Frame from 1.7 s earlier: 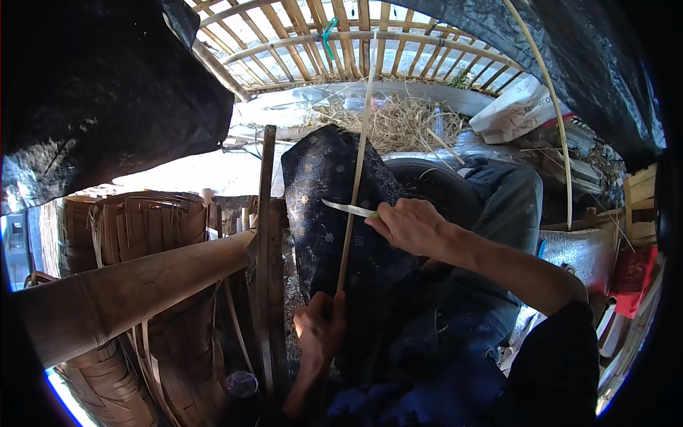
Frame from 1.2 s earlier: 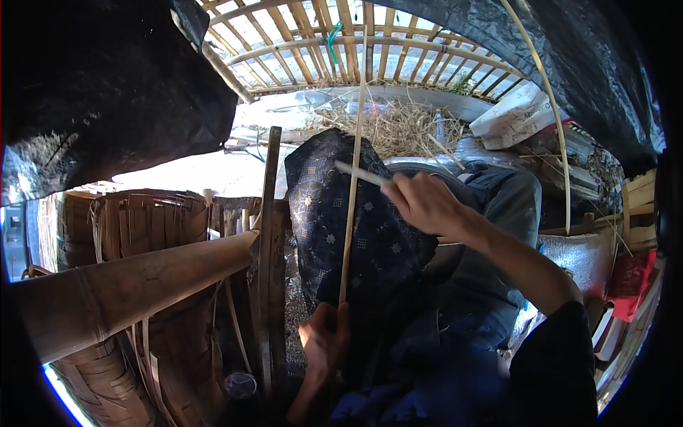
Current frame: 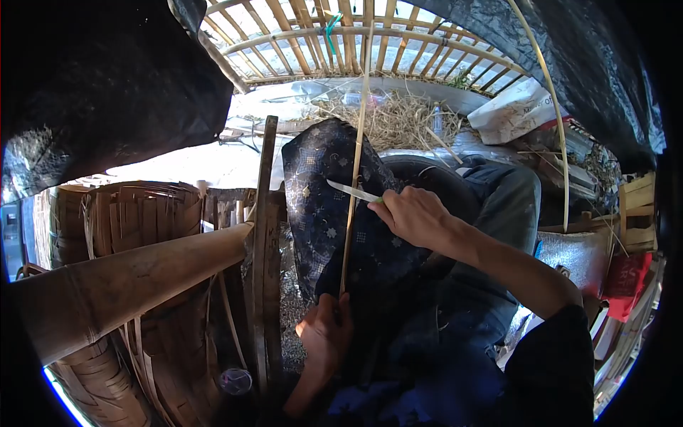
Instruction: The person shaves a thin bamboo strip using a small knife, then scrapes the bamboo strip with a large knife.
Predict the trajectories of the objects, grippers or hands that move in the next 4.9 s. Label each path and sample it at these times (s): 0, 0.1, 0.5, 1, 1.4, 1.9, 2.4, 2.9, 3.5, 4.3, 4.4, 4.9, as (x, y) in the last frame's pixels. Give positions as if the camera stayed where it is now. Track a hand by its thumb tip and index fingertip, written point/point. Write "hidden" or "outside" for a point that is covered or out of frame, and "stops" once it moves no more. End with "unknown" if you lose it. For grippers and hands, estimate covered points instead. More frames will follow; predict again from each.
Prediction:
thin bamboo strip: (352, 197) (353, 199) (351, 189) (342, 208) (339, 206) (336, 201) (336, 200) (332, 203) (333, 212) stops
small green-handled knife: (366, 196) (365, 193) (367, 135) (359, 172) (355, 196) (352, 178) (358, 145) (351, 202) (347, 221) (345, 200) (345, 201) (353, 225)
left hand: (345, 295)/(335, 308) (347, 296)/(336, 309) (339, 289)/(333, 307) (327, 296)/(333, 316) (332, 295)/(326, 314) (326, 288)/(328, 310) (326, 288)/(328, 308) (311, 275)/(320, 296) (315, 278)/(326, 297) (325, 261)/(326, 280) (324, 249)/(325, 270) (321, 253)/(331, 281)
right hand: (372, 207)/(396, 212) (371, 201)/(395, 208) (375, 144)/(392, 163) (366, 183)/(385, 185) (368, 204)/(388, 206) (364, 183)/(386, 190) (366, 154)/(384, 167) (364, 197)/(386, 213) (359, 233)/(381, 228) (352, 214)/(373, 213) (355, 215)/(378, 213) (365, 235)/(390, 238)

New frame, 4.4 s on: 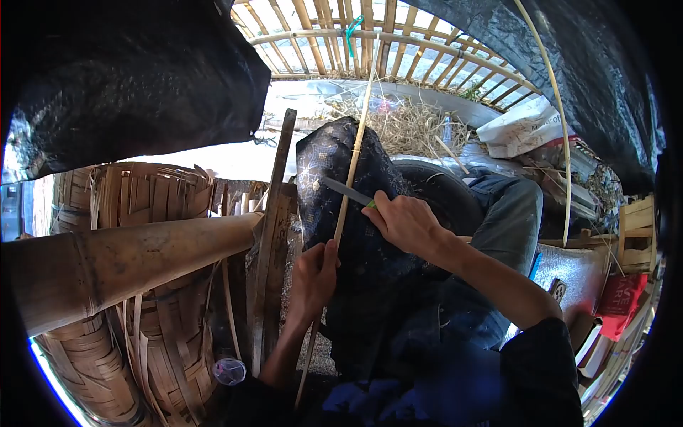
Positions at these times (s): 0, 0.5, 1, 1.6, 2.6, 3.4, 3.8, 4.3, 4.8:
small green-handled knife: (359, 196) (364, 220) (359, 218) (357, 201) (362, 224) (359, 197) (353, 221) (344, 222) (342, 214)
left hand: (335, 241)/(334, 263) (332, 245)/(339, 273) (333, 249)/(342, 275) (328, 251)/(337, 277) (334, 232)/(342, 258) (343, 247)/(348, 270) (331, 232)/(336, 259) (332, 238)/(338, 266) (336, 242)/(341, 267)
right hand: (367, 210)/(388, 211) (376, 230)/(399, 235) (369, 229)/(395, 233) (369, 208)/(390, 217) (377, 235)/(395, 240) (368, 211)/(389, 219) (364, 229)/(387, 236) (355, 231)/(382, 239) (348, 224)/(375, 230)

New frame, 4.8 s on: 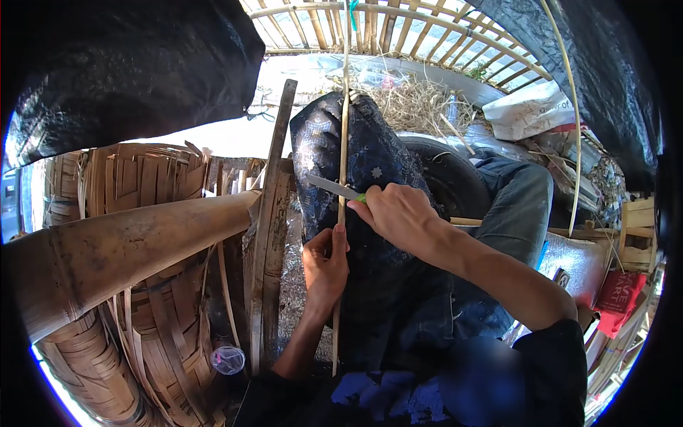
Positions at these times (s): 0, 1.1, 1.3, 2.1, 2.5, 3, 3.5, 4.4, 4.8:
thin bamboo strip: (343, 176) (361, 179) (358, 183) (344, 185) (351, 184) (352, 176) (348, 190) (343, 178) (340, 184)
small green-handled knife: (347, 192) (377, 186) (374, 188) (357, 184) (354, 149) (379, 141) (362, 182) (393, 145) (361, 183)
left hand: (340, 223)/(345, 250) (348, 235)/(344, 255) (347, 237)/(344, 258) (342, 238)/(341, 260) (344, 249)/(344, 271) (341, 246)/(341, 268) (330, 240)/(337, 266) (330, 223)/(337, 250) (324, 228)/(335, 250)
right hand: (353, 203)/(382, 210) (388, 199)/(410, 207) (386, 200)/(411, 209) (362, 193)/(390, 205) (359, 158)/(385, 175) (391, 153)/(412, 169) (373, 194)/(397, 204) (415, 154)/(422, 175) (373, 193)/(399, 206)

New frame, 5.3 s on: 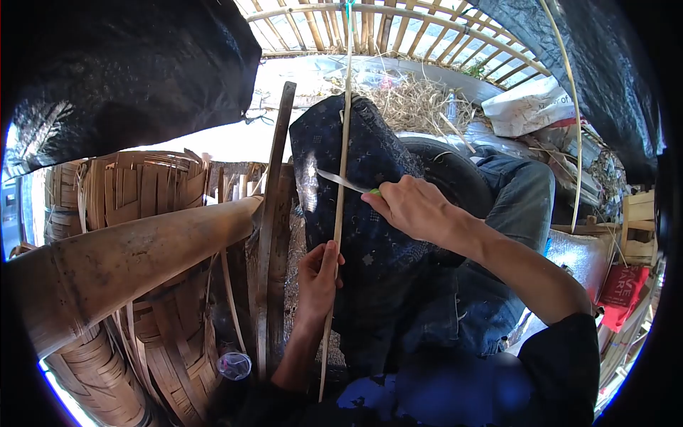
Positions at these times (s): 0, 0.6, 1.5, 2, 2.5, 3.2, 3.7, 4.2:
thin bamboo strip: (341, 190) (341, 186) (379, 182) (374, 186) (360, 181) (366, 177) (365, 180) (374, 183)
small green-handled knife: (356, 188) (364, 165) (406, 157) (418, 119) (389, 199) (384, 158) (387, 202) (378, 170)
left hand: (333, 241)/(344, 259) (331, 244)/(339, 266) (353, 248)/(345, 262) (354, 234)/(355, 258) (351, 206)/(360, 234) (360, 214)/(365, 241) (359, 217)/(364, 240) (370, 223)/(372, 248)
right hand: (367, 197)/(399, 209) (370, 179)/(393, 186) (401, 187)/(416, 191) (393, 138)/(405, 145) (404, 210)/(422, 220) (399, 169)/(415, 185) (397, 211)/(419, 221) (385, 183)/(409, 199)

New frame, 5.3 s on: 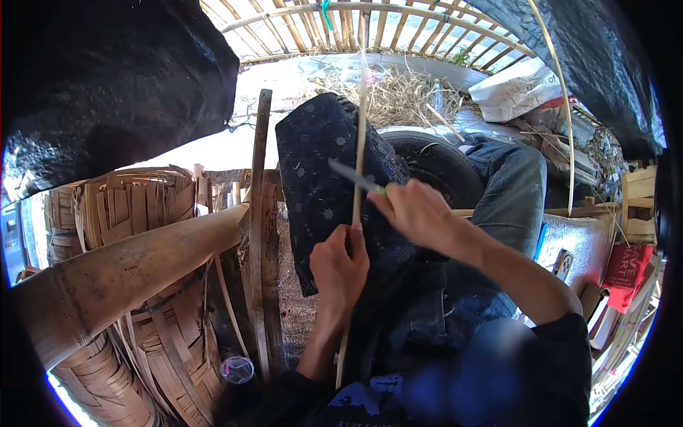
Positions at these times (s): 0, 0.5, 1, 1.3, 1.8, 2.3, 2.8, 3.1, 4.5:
thin bamboo strip: (357, 187) (368, 193) (362, 182) (368, 186) (373, 178) (335, 175) (336, 173) (339, 176) (334, 182)
small green-handled knife: (366, 184) (377, 124) (373, 203) (374, 202) (368, 140) (354, 162) (367, 121) (369, 130) (345, 142)
left hand: (356, 223)/(353, 239) (361, 232)/(359, 247) (359, 224)/(353, 242) (365, 226)/(358, 246) (365, 232)/(357, 252) (335, 208)/(333, 226) (335, 214)/(337, 235) stops
right hand: (373, 200)/(398, 211) (383, 139)/(401, 154) (387, 210)/(409, 216) (383, 213)/(407, 221) (375, 151)/(393, 164) (366, 171)/(385, 173) (375, 133)/(390, 147) (380, 143)/(397, 148) (360, 153)/(381, 161)

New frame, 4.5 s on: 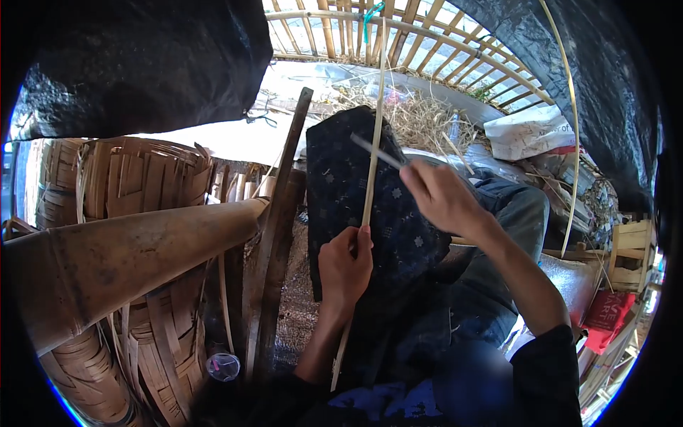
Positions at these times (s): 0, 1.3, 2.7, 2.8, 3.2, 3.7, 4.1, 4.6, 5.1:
thin bamboo strip: (369, 194) (379, 191) (384, 189) (385, 191) (386, 188) (387, 193) (384, 199) stops
small green-handled knife: (388, 159) (403, 161) (412, 158) (401, 183) (415, 136) (423, 119) (395, 222) (392, 226) (402, 139)
left hand: (366, 225)/(366, 246) (370, 228)/(366, 246) (372, 229)/(366, 249) (374, 229)/(368, 247) (376, 230)/(370, 247) (376, 251)/(376, 270) (377, 244)/(375, 262) (380, 247)/(375, 264) (378, 255)/(374, 271)
right hand: (403, 173)/(418, 183) (414, 176)/(426, 186) (428, 168)/(440, 183) (415, 191)/(429, 202) (418, 145)/(430, 156) (393, 141)/(414, 147) (413, 234)/(425, 241) (400, 237)/(422, 242) (411, 155)/(424, 167)

